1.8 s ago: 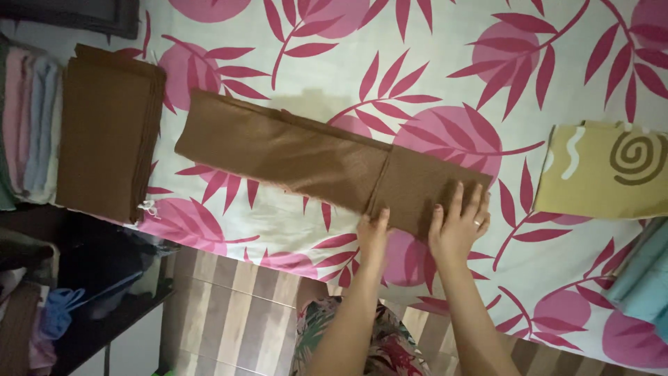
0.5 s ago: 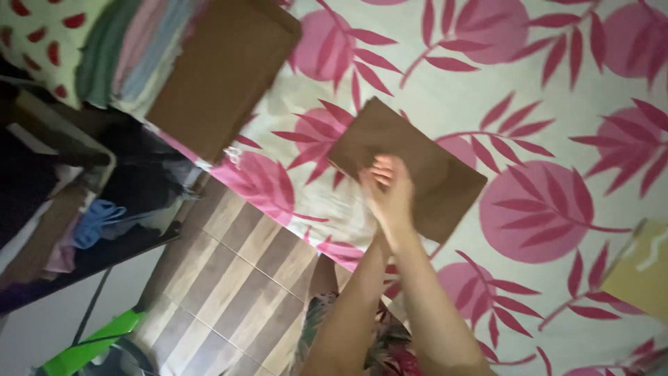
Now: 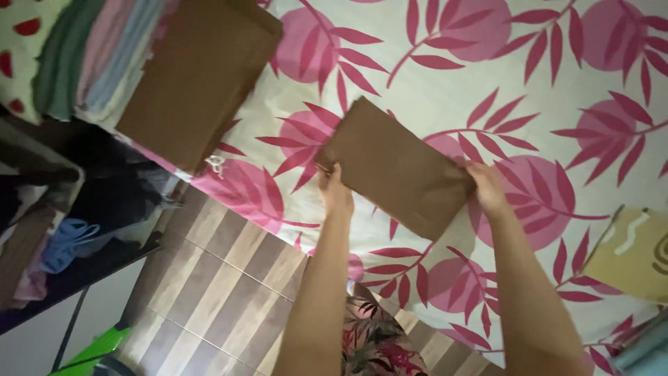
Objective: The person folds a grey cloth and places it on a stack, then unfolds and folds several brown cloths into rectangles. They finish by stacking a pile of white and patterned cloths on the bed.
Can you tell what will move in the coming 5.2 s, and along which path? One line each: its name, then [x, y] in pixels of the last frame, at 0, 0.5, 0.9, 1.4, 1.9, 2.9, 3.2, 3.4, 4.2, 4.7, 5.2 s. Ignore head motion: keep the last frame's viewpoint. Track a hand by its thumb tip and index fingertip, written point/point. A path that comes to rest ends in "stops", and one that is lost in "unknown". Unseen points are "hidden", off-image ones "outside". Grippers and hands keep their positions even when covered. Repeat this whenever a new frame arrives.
brown cloth: [397, 167] [393, 168] [393, 175] [380, 182] [210, 66] [224, 72] [192, 69] [208, 72] stops
left hand: [337, 165]/[327, 154] [329, 166]/[314, 166] [421, 230]/[414, 228] [314, 254]/[315, 243] [126, 124]/[132, 136] [167, 146]/[166, 151] [162, 133]/[121, 126] [188, 137]/[126, 105] [308, 242]/[285, 193] outside outside
right hand: [478, 168]/[471, 163] [464, 172]/[467, 168] [393, 150]/[402, 129] [406, 168]/[400, 159] [230, 65]/[229, 51] [246, 50]/[262, 31] [167, 40]/outside [159, 45]/[172, 3] [400, 306]/[435, 288] outside outside

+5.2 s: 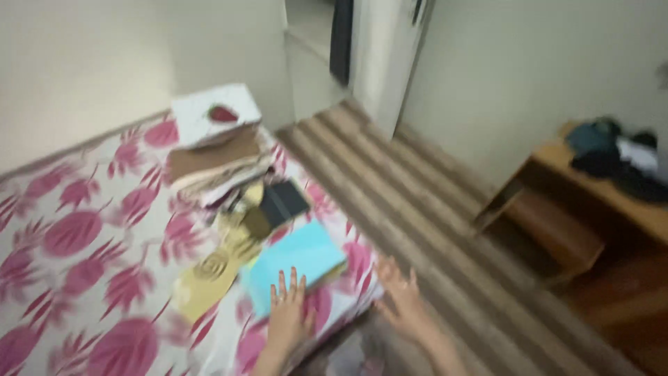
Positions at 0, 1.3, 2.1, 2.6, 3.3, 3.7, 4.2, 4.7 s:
white strawberry-print cloth bundle: [216, 114] [216, 114] [216, 114] [218, 113] [229, 143] [228, 139] [222, 133] [192, 98]
left hand: [314, 307]/[302, 272] [369, 125]/[346, 113] [312, 69]/[293, 65] [250, 89]/[235, 98] [230, 128]/[239, 144] [224, 126]/[234, 140] [217, 109]/[227, 123] [192, 65]/[185, 79]
right hand: [377, 301]/[377, 263] [394, 100]/[380, 85] [322, 50]/[311, 49] [263, 77]/[255, 78] [233, 106]/[222, 107] [224, 100]/[210, 109] [216, 99]/[203, 112] [202, 82]/[194, 93]

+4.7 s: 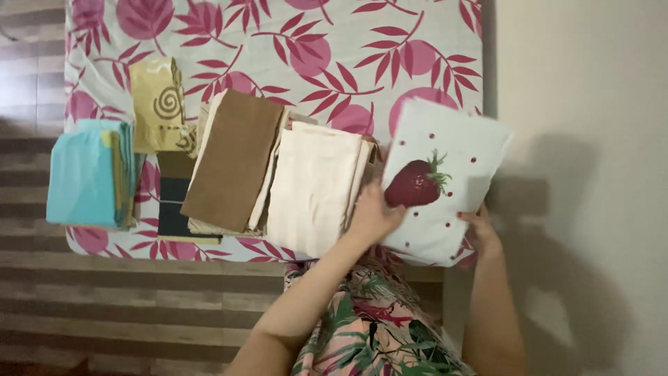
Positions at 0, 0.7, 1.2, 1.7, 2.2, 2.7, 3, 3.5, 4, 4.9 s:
stack of cream cloths: [316, 188] [320, 191] [311, 189] [318, 181] [312, 179] [384, 169] [448, 168] stops
pink and white patterned cloth: hidden hidden hidden hidden hidden [288, 181] [288, 181] [315, 194] [285, 203] [234, 174]
left hand: [404, 207]/[378, 175] [285, 225]/[301, 226] [271, 225]/[290, 218] [284, 224]/[297, 218] [280, 216]/[289, 213] [343, 222]/[336, 212] [390, 216]/[374, 209] [319, 225]/[314, 233] [307, 221]/[302, 218] [235, 247]/[238, 245]
right hand: [454, 217]/[462, 193] [344, 210]/[358, 200] [325, 200]/[347, 192] [331, 196]/[349, 194] [373, 154]/[355, 153] [419, 154]/[419, 145] [473, 167]/[494, 150] [365, 206]/[373, 197] [346, 194]/[340, 192] [337, 205]/[338, 192]

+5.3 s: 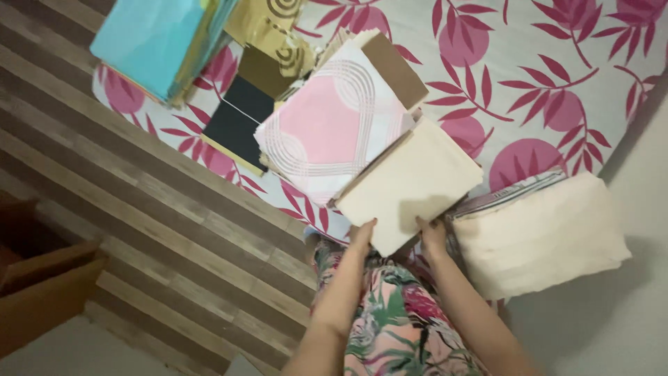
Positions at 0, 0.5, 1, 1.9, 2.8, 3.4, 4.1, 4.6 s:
folded cream cloth: [409, 186] [403, 175] [421, 172] [411, 216] hidden hidden hidden hidden
brown cloth: hidden [446, 187] [421, 219] [391, 280] [49, 234] outside outside outside
left hand: [377, 218]/[371, 216] [370, 209]/[381, 213] [395, 195]/[394, 191] [356, 252]/[357, 251] outside/[19, 232] outside outside outside
right hand: [417, 218]/[429, 215] [393, 198]/[408, 183] [395, 235]/[391, 233] [403, 311]/[404, 296] [101, 242]/[113, 223] outside outside outside

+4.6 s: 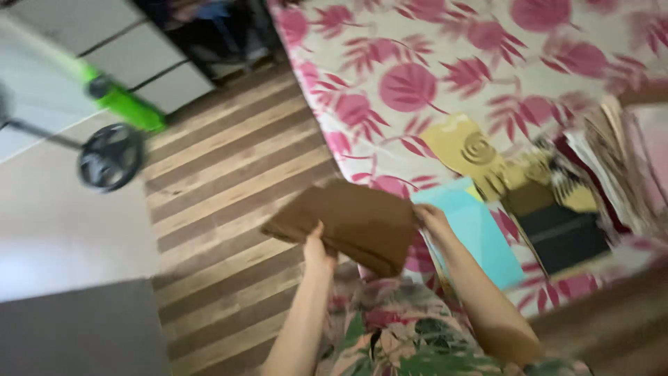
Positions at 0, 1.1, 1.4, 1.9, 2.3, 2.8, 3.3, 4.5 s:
brown cloth: [347, 225] [361, 100] [361, 100] [361, 100] [361, 100] [361, 100] [364, 88] [391, 111]
yellow spiral-print cloth: [467, 148] [460, 157] [453, 146] [477, 199] [568, 212] [527, 199] stops
left hand: [321, 221]/[324, 216] [352, 113]/[354, 116] [385, 114]/[383, 112] [459, 151]/[463, 161] [510, 117]/[515, 129] [362, 124]/[363, 128] [297, 92]/[300, 95] [349, 72]/[352, 67]
right hand: [416, 209]/[412, 208] [469, 158]/[471, 162] [458, 141]/[470, 142] [510, 194]/[511, 192] [577, 211]/[585, 208] [407, 167]/[405, 169] [335, 82]/[343, 72] [424, 147]/[436, 137]

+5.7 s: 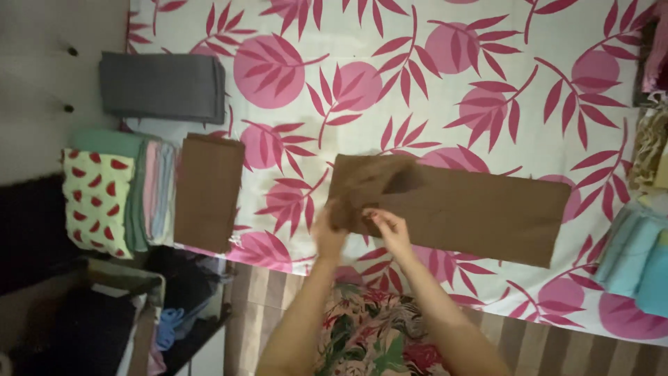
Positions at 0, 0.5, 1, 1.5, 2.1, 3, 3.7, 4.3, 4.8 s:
brown cloth: [444, 209] [399, 205] [392, 194] [400, 179] [396, 179] [414, 90] [428, 90] [419, 132] [427, 133]
left hand: [342, 225]/[333, 201] [267, 185]/[272, 191] [285, 133]/[287, 139] [310, 172]/[309, 150] [303, 174]/[302, 162] [297, 35]/[298, 14] [294, 115]/[293, 112] [291, 210]/[293, 206] [310, 186]/[303, 171]
right hand: [378, 216]/[376, 207] [465, 220]/[462, 218] [520, 172]/[516, 168] [456, 190]/[465, 170] [471, 201]/[475, 182] unknown

